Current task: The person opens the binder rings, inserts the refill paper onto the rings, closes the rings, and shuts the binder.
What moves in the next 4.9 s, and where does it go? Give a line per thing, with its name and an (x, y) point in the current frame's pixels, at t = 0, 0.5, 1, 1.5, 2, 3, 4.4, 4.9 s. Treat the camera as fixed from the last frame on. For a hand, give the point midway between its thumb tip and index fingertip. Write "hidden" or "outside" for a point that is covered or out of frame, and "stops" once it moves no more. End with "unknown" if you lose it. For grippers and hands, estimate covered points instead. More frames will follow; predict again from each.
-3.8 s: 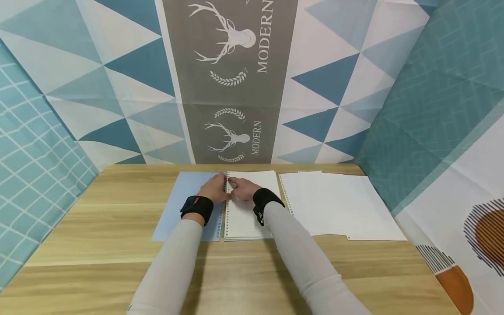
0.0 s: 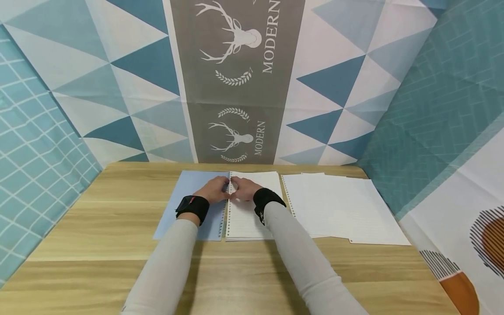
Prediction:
left hand: (225, 189) (225, 186) (225, 183) (224, 179) (224, 178) (223, 178) (229, 183) (228, 189)
right hand: (224, 188) (224, 188) (225, 188) (226, 185) (226, 182) (227, 181) (235, 182) (237, 202)

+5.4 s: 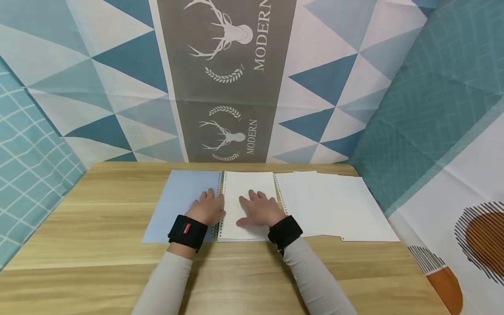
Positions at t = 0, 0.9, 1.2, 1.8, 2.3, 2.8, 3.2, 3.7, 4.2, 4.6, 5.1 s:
left hand: (218, 205) (216, 215) stops
right hand: (234, 211) (215, 231) stops

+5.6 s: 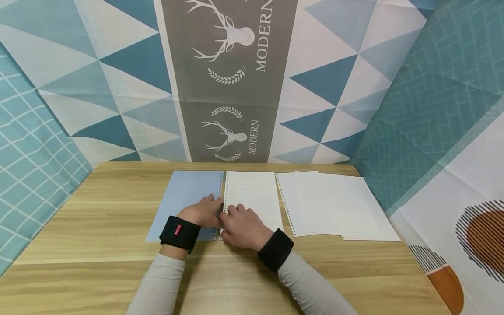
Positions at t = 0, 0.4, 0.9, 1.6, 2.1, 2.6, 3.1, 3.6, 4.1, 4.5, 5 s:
left hand: (218, 217) (221, 207) (229, 185) (237, 180) (242, 181) (243, 181) (248, 184) (260, 193) unknown
right hand: (218, 229) (220, 220) (237, 189) (250, 178) (258, 174) (259, 174) (271, 169) (286, 165) (297, 163) (308, 162) (331, 164)

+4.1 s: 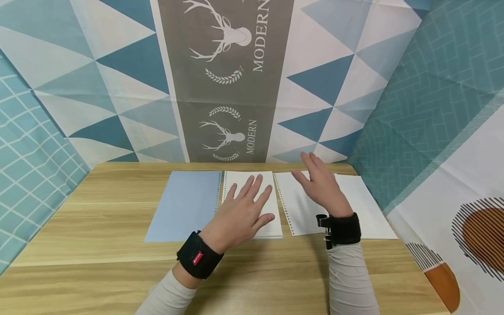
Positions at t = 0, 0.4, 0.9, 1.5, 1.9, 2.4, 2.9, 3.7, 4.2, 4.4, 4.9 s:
right hand: (295, 163) (305, 162) (329, 163) (349, 170) (357, 173) (363, 186) (368, 201) (368, 213) (369, 214) (369, 215) (375, 211)

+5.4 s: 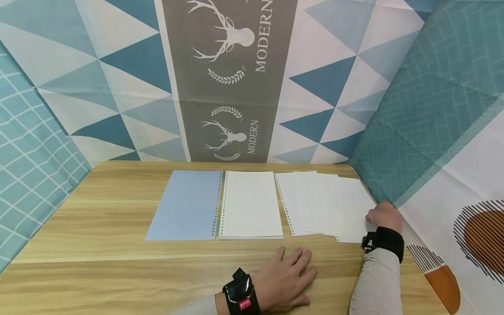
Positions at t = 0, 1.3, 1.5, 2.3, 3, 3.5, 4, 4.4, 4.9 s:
white punched refill sheet: (350, 208) (348, 204) (347, 203) (348, 203) (348, 203) (348, 203) (348, 201) (346, 197) (347, 193)
right hand: (372, 219) (370, 212) (370, 212) (366, 210) (366, 211) (367, 210) (369, 209) (369, 205) (370, 200)

